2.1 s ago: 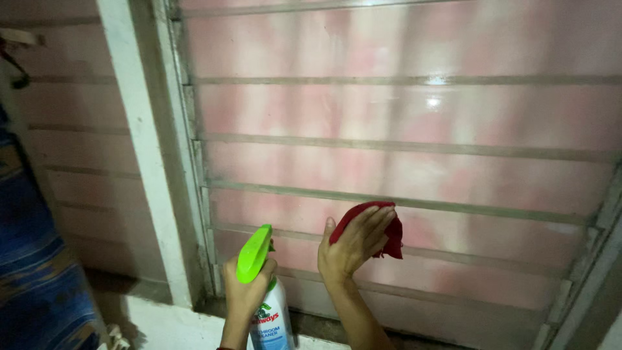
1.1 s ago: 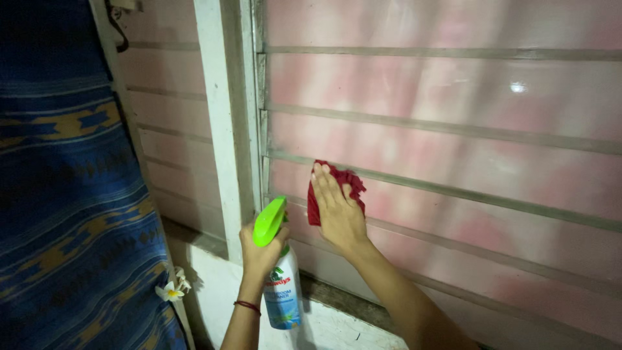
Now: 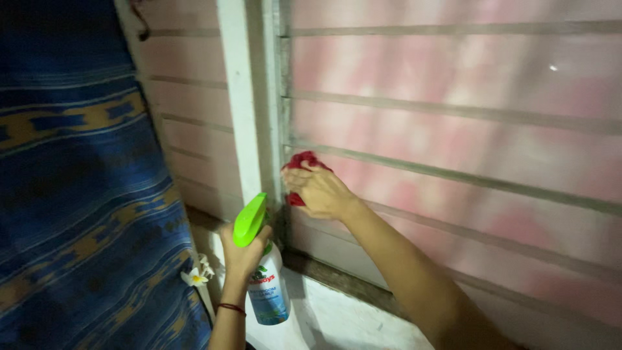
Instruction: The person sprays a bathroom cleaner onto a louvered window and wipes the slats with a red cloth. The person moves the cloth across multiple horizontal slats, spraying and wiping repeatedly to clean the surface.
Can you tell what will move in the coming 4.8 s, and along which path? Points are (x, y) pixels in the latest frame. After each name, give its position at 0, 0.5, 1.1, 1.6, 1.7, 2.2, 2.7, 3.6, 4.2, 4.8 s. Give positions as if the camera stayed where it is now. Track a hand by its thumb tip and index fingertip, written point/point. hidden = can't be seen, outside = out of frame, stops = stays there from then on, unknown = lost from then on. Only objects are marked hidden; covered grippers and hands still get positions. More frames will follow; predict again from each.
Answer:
spray bottle with green trigger: (261, 266) (305, 290) (423, 320) outside outside outside outside outside (331, 307) (342, 330)
dark red cloth: (304, 175) (382, 209) (536, 257) outside outside outside outside outside outside outside
left hand: (266, 227)/(264, 214) (314, 250)/(315, 232) (436, 271)/(440, 252) (513, 313)/(515, 293) (525, 322)/(526, 297) (503, 325)/(516, 303) (503, 333)/(515, 318) (501, 329)/(495, 315) (341, 258)/(336, 251) (353, 291)/(356, 281)
right hand: (297, 206)/(287, 181) (373, 233)/(393, 227) (527, 296)/(527, 281) outside outside outside outside outside outside outside

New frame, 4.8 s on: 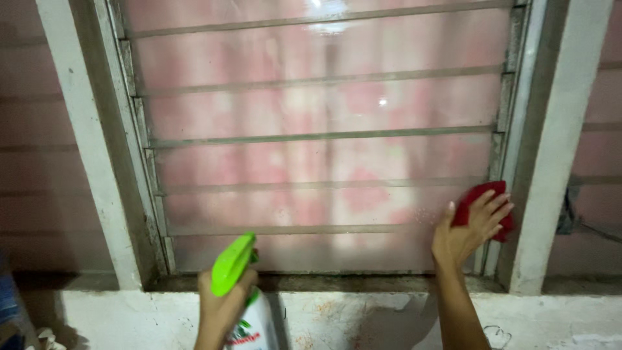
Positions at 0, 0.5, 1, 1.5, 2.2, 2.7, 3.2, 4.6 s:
spray bottle with green trigger: (247, 321) (250, 322) (237, 318) (221, 320) (217, 299) (205, 309) (181, 317) (234, 326)
dark red cloth: (483, 209) (408, 208) (374, 210) (353, 210) (328, 208) (274, 212) (216, 213) (313, 238)
left hand: (250, 275)/(252, 265) (256, 285)/(259, 266) (241, 284)/(247, 259) (227, 285)/(229, 264) (222, 253)/(223, 246) (212, 261)/(214, 251) (189, 273)/(190, 260) (241, 279)/(241, 263)
right hand: (450, 200)/(495, 190) (378, 193)/(419, 190) (341, 196)/(383, 192) (316, 198)/(358, 192) (290, 220)/(323, 191) (246, 239)/(253, 199) (203, 248)/(190, 204) (282, 226)/(297, 222)

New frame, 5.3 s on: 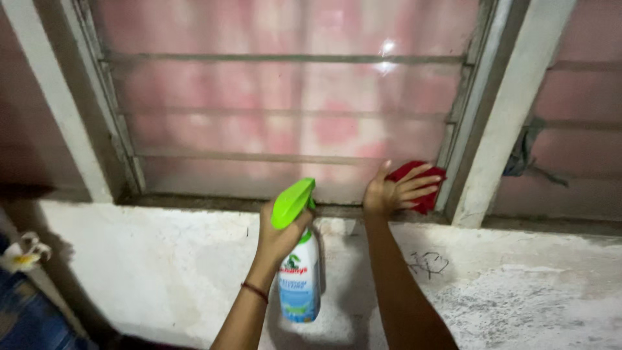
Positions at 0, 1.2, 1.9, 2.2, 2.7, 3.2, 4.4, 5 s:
spray bottle with green trigger: (296, 258) (248, 238) (178, 244) (156, 244) (128, 246) (127, 258) (179, 251) (248, 262)
dark red cloth: (416, 186) (403, 187) (295, 180) (247, 178) (201, 174) (179, 172) (229, 178) (399, 189)
left hand: (306, 215)/(309, 204) (256, 201)/(259, 188) (188, 206)/(192, 190) (164, 206)/(165, 190) (135, 209)/(137, 199) (136, 221)/(138, 211) (184, 216)/(187, 200) (258, 217)/(264, 198)
right hand: (387, 163)/(431, 169) (387, 158)/(421, 174) (267, 153)/(309, 167) (212, 156)/(258, 165) (165, 172)/(201, 155) (153, 184)/(170, 158) (233, 196)/(224, 187) (399, 200)/(386, 195)

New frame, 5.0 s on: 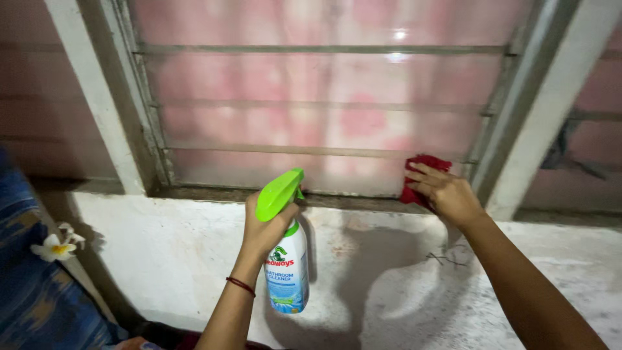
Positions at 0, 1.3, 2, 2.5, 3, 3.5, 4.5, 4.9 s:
spray bottle with green trigger: (285, 250) (341, 301) (358, 332) (307, 252) (296, 10) outside outside outside
dark red cloth: (426, 180) (497, 237) (482, 286) (468, 273) (503, 83) outside outside outside
left hand: (293, 207)/(298, 188) (350, 252)/(357, 222) (367, 289)/(378, 258) (328, 253)/(330, 206) (327, 30)/outside outside outside outside
right hand: (426, 191)/(412, 186) (538, 224)/(509, 217) (509, 274)/(483, 268) (485, 251)/(455, 252) (561, 34)/(488, 68) outside outside outside

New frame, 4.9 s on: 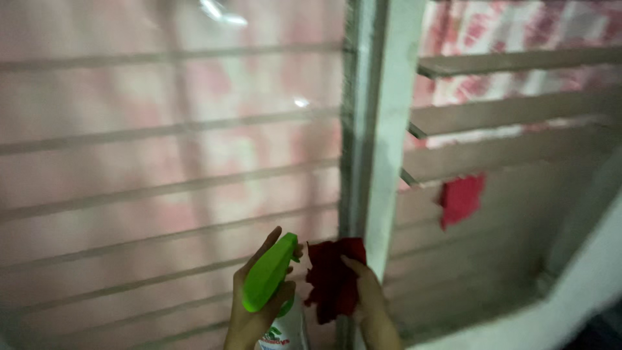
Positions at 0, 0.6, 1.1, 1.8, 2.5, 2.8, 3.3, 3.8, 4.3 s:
spray bottle with green trigger: (278, 311) (364, 348) (477, 310) (500, 283) (496, 298) (499, 294) (506, 289) (490, 246) (483, 236)
dark red cloth: (334, 278) (401, 296) (477, 260) (493, 229) (492, 245) (496, 240) (506, 238) (496, 197) (487, 192)
pinkish-red cloth: (462, 198) (462, 198) (462, 198) (464, 200) (458, 204) (446, 200) (488, 190) (490, 201) (486, 204)
left hand: (289, 288)/(279, 229) (368, 324)/(366, 276) (480, 292)/(459, 234) (490, 259)/(461, 215) (489, 274)/(464, 226) (492, 266)/(465, 221) (500, 264)/(475, 218) (483, 209)/(475, 178) (479, 202)/(471, 175)
right hand: (345, 251)/(333, 254) (431, 281)/(401, 268) (475, 245)/(450, 243) (496, 187)/(493, 176) (482, 178)/(476, 172) (468, 184)/(469, 178) (511, 153)/(491, 157) (507, 168)/(492, 165) (493, 168)/(485, 185)

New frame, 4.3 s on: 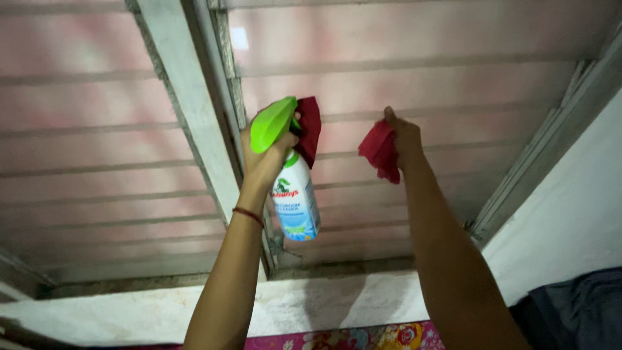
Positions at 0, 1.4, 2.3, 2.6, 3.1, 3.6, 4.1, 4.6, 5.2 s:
spray bottle with green trigger: (289, 177) (332, 231) (418, 257) (383, 285) (315, 285) (304, 211) (376, 129) (430, 117) (416, 141)
dark red cloth: (307, 129) (348, 178) (415, 194) (392, 186) (318, 170) (412, 151) (512, 155) (509, 133) (429, 131)
pinkish-red cloth: (381, 150) (421, 214) (427, 227) (406, 233) (315, 232) (298, 151) (377, 31) (409, 40) (441, 92)
frosted glass louver slats: (403, 35) (428, 34) stops
left hand: (291, 139)/(291, 106) (334, 205)/(335, 166) (422, 234)/(406, 193) (389, 266)/(376, 237) (313, 263)/(313, 226) (300, 182)/(295, 141) (418, 71)/(407, 28) (433, 71)/(435, 23) (480, 120)/(450, 68)
right hand: (388, 107)/(382, 127) (428, 200)/(421, 187) (413, 203)/(403, 202) (410, 189)/(393, 186) (339, 185)/(322, 188) (426, 137)/(424, 129) (527, 142)/(518, 136) (514, 129)/(501, 129) (419, 169)/(409, 128)

